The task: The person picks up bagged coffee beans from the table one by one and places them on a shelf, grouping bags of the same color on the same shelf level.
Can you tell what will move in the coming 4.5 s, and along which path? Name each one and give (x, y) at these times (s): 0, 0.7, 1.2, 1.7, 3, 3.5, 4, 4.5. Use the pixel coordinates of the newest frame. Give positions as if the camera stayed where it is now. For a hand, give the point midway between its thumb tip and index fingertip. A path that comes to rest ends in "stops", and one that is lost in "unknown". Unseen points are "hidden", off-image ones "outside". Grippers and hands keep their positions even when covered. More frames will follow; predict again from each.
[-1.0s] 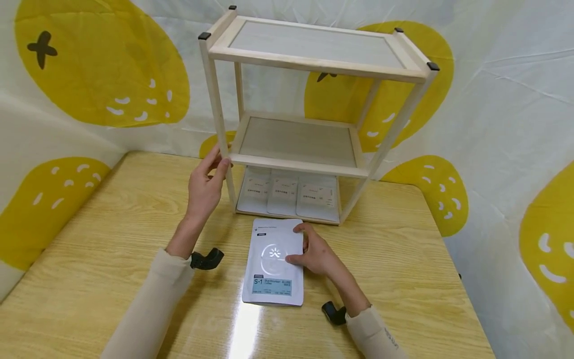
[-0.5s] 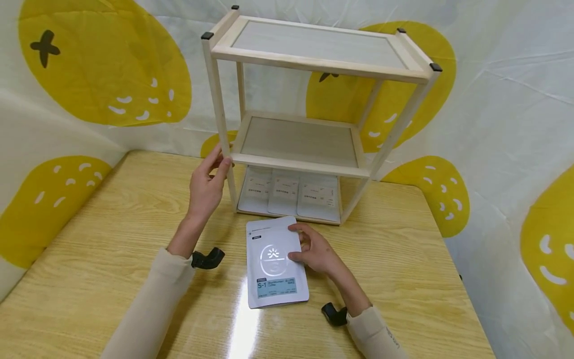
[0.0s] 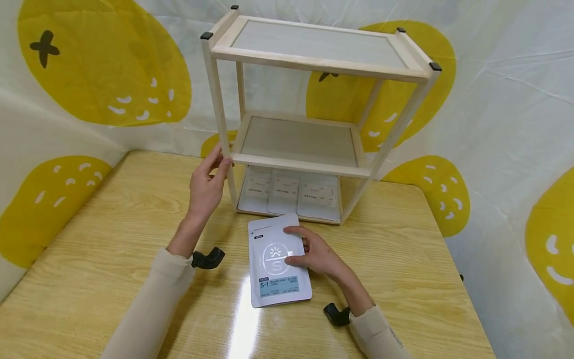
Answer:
white coffee bag with blue label: (278, 259) (286, 238) (289, 225) (290, 207) (292, 154) (284, 142) (279, 137) (277, 136)
right hand: (289, 247) (300, 229) (307, 218) (311, 200) (317, 145) (310, 131) (302, 124) (300, 124)

